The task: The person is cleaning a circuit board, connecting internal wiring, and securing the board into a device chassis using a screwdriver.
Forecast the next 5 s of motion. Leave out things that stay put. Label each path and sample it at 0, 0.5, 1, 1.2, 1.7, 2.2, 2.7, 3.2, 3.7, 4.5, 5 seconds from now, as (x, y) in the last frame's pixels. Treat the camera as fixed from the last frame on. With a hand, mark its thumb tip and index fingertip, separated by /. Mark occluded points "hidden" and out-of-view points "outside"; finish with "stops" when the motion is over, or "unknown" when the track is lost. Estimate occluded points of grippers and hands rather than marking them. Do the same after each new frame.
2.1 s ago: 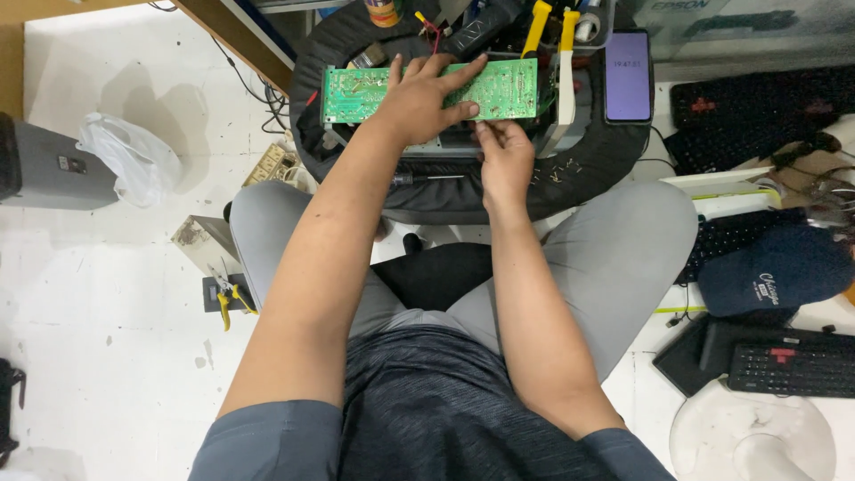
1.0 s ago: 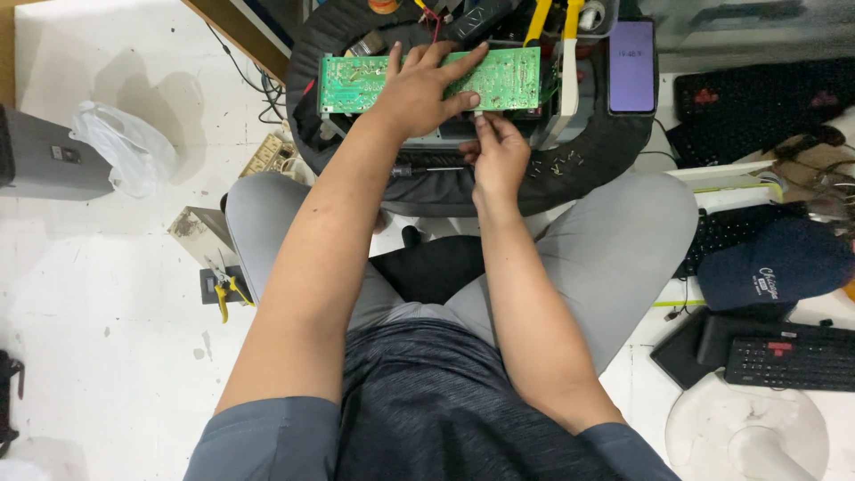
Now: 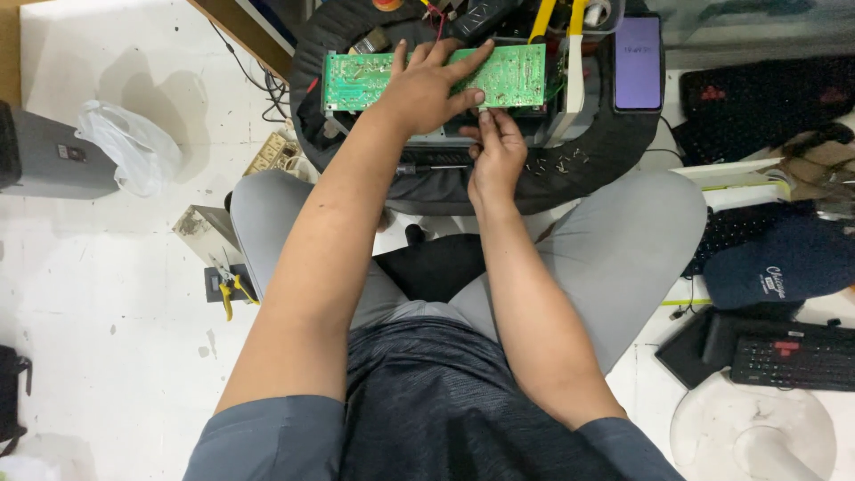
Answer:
left hand: (480, 91)/(490, 45) (480, 91)/(488, 43) (480, 92)/(487, 45) (480, 92)/(488, 45) (479, 92)/(487, 47) (481, 93)/(488, 46) (478, 93)/(487, 46) (477, 92)/(487, 47) (479, 92)/(488, 46) (412, 175)/(408, 208) (426, 227)/(428, 222)
right hand: (483, 112)/(485, 107) (484, 112)/(487, 106) (484, 114)/(488, 110) (484, 113)/(488, 110) (485, 114)/(489, 110) (482, 113)/(487, 111) (483, 115)/(488, 111) (482, 113)/(487, 109) (481, 110)/(488, 109) (539, 123)/(529, 131) (506, 131)/(515, 131)

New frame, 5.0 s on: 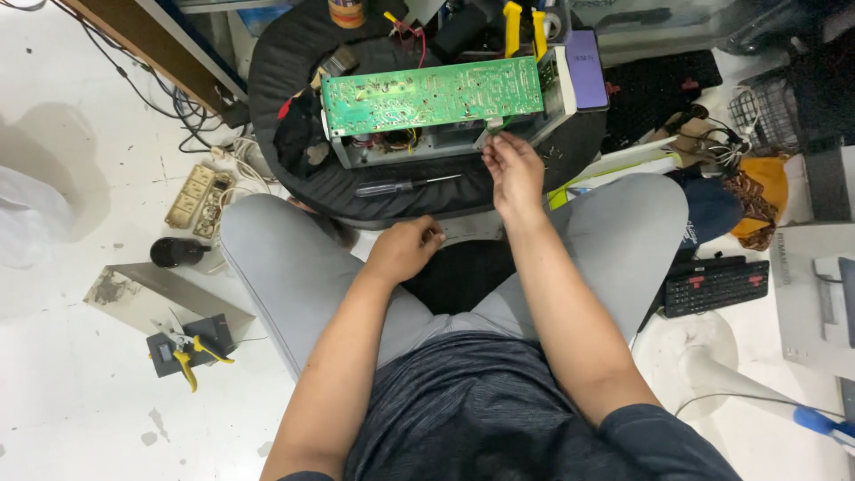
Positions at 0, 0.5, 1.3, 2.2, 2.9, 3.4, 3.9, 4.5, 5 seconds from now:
gold-tinted metal bracket plate: outside outside outside outside outside hidden hidden (405, 225) (384, 242)
left hand: (441, 239)/(437, 234) (441, 239)/(440, 235) (403, 208)/(398, 221) (327, 127)/(317, 94) (298, 131)/(288, 106) (275, 146)/(274, 120) (277, 147)/(294, 144) (390, 229)/(394, 240) (366, 241)/(372, 240)
right hand: (494, 137)/(500, 136) (500, 119)/(508, 116) (498, 139)/(497, 149) (562, 102)/(563, 86) outside unknown

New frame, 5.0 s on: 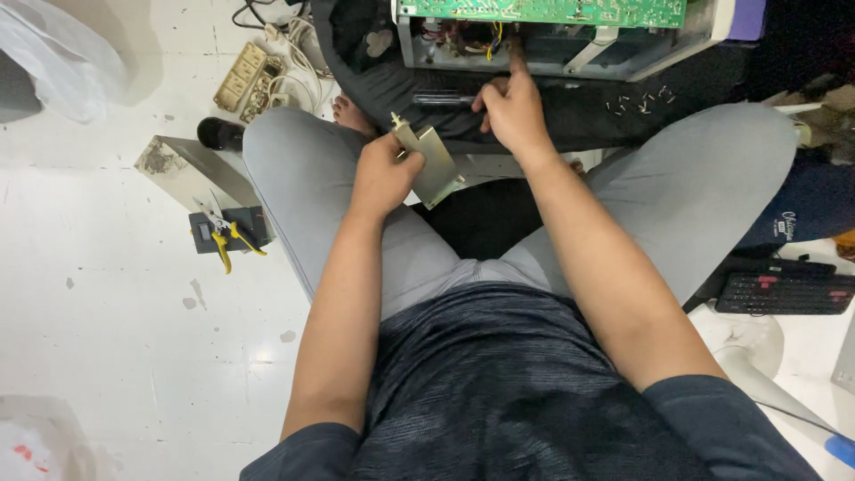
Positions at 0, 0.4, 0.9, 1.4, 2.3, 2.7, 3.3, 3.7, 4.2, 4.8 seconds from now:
gold-tinted metal bracket plate: (432, 166) (442, 155) (466, 141) (507, 131) (588, 85) (569, 86) (574, 92) (573, 74) (558, 66) (535, 58)
left hand: (413, 159)/(420, 160) (419, 147)/(426, 147) (452, 121)/(451, 132) (444, 109)/(480, 128) (528, 89)/(530, 81) (517, 88)/(501, 54) (506, 110)/(487, 57) (502, 113)/(490, 60) (506, 66)/(497, 44) (501, 58)/(493, 53)
right hand: (490, 90)/(514, 36) (496, 88)/(507, 46) (498, 148)/(488, 124) (541, 155)/(508, 139) (605, 94)/(600, 82) (587, 97)/(580, 83) (587, 102)/(584, 99) (592, 87)/(587, 86) (572, 84)/(570, 75) (561, 59)/(549, 57)

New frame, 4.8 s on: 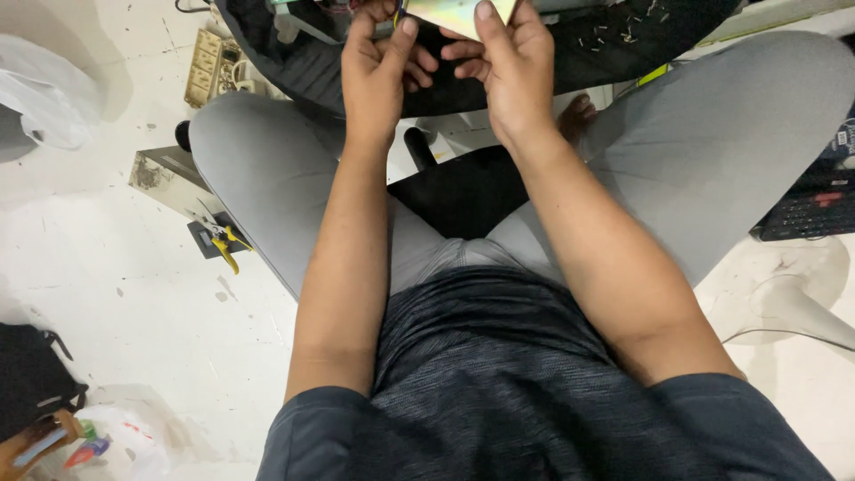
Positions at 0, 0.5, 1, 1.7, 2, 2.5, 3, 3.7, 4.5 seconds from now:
gold-tinted metal bracket plate: (457, 12) (468, 17) (529, 81) (456, 42) (466, 43) (468, 42) (473, 59) (480, 57) (488, 46)
left hand: (410, 24)/(405, 16) (412, 24)/(404, 14) (425, 74)/(430, 49) (448, 70)/(429, 59) (433, 64)/(438, 79) (435, 69)/(445, 87) (467, 94)/(472, 107) (427, 102)/(436, 75) (458, 102)/(444, 80)
right hand: (482, 11)/(474, 5) (498, 17)/(484, 24) (562, 63)/(549, 67) (560, 38)/(540, 31) (573, 13)/(557, 3) (586, 28)/(574, 6) (518, 74)/(516, 13) (520, 29)/(518, 16) (498, 65)/outside

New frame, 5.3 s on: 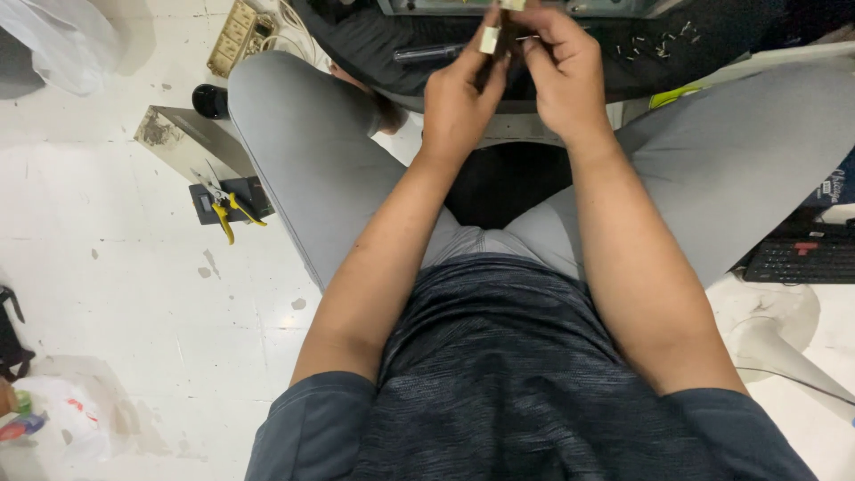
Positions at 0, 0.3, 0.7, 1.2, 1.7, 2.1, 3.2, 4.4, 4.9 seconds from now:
metal device chassis with green circuit board: (554, 7) (554, 7) (554, 7) (554, 7) (554, 7) (554, 7) (554, 7) outside outside
gold-tinted metal bracket plate: (500, 35) (502, 22) (495, 12) (509, 16) (502, 1) outside outside outside (500, 10)
left hand: (503, 64)/(490, 10) (509, 41)/outside (493, 32)/(486, 55) (503, 51)/(500, 48) (508, 27)/(499, 33) (513, 12)/(501, 30) (503, 17)/(496, 20) outside outside
right hand: (524, 43)/(510, 15) (522, 50)/(508, 5) (567, 51)/(547, 20) (517, 82)/(510, 60) (502, 81)/(494, 77) (505, 70)/(492, 53) (499, 72)/(510, 12) (497, 28)/outside (496, 18)/(500, 3)

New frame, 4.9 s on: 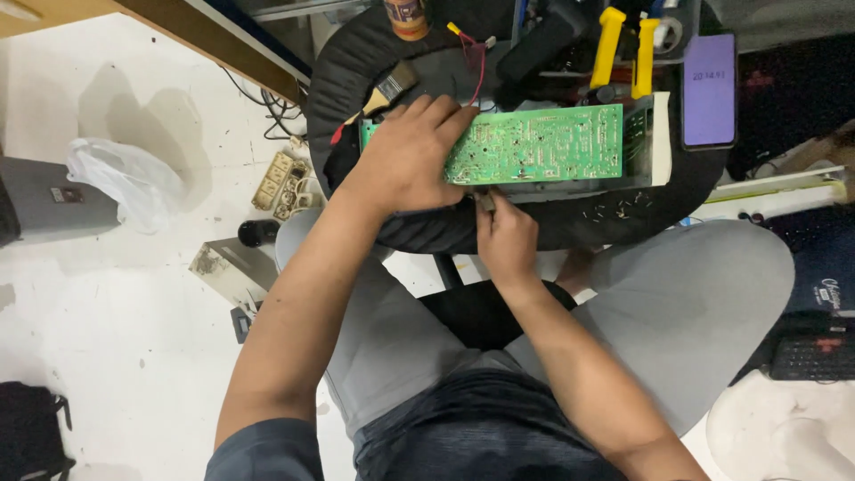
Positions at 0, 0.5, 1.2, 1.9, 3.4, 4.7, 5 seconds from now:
gold-tinted metal bracket plate: (484, 199) (496, 226) (519, 205) (529, 207) (514, 214) (507, 191) (506, 187)
left hand: (457, 197)/(472, 117) (406, 199)/(388, 148) (442, 215)/(419, 189) (463, 195)/(439, 189) (480, 187)/(431, 192) (474, 187)/(439, 192) (471, 186)/(436, 190)
right hand: (481, 206)/(484, 192) (498, 233)/(498, 219) (513, 219)/(514, 197) (523, 219)/(522, 214) (503, 224)/(504, 234) (480, 201)/(497, 207) (479, 198)/(496, 210)

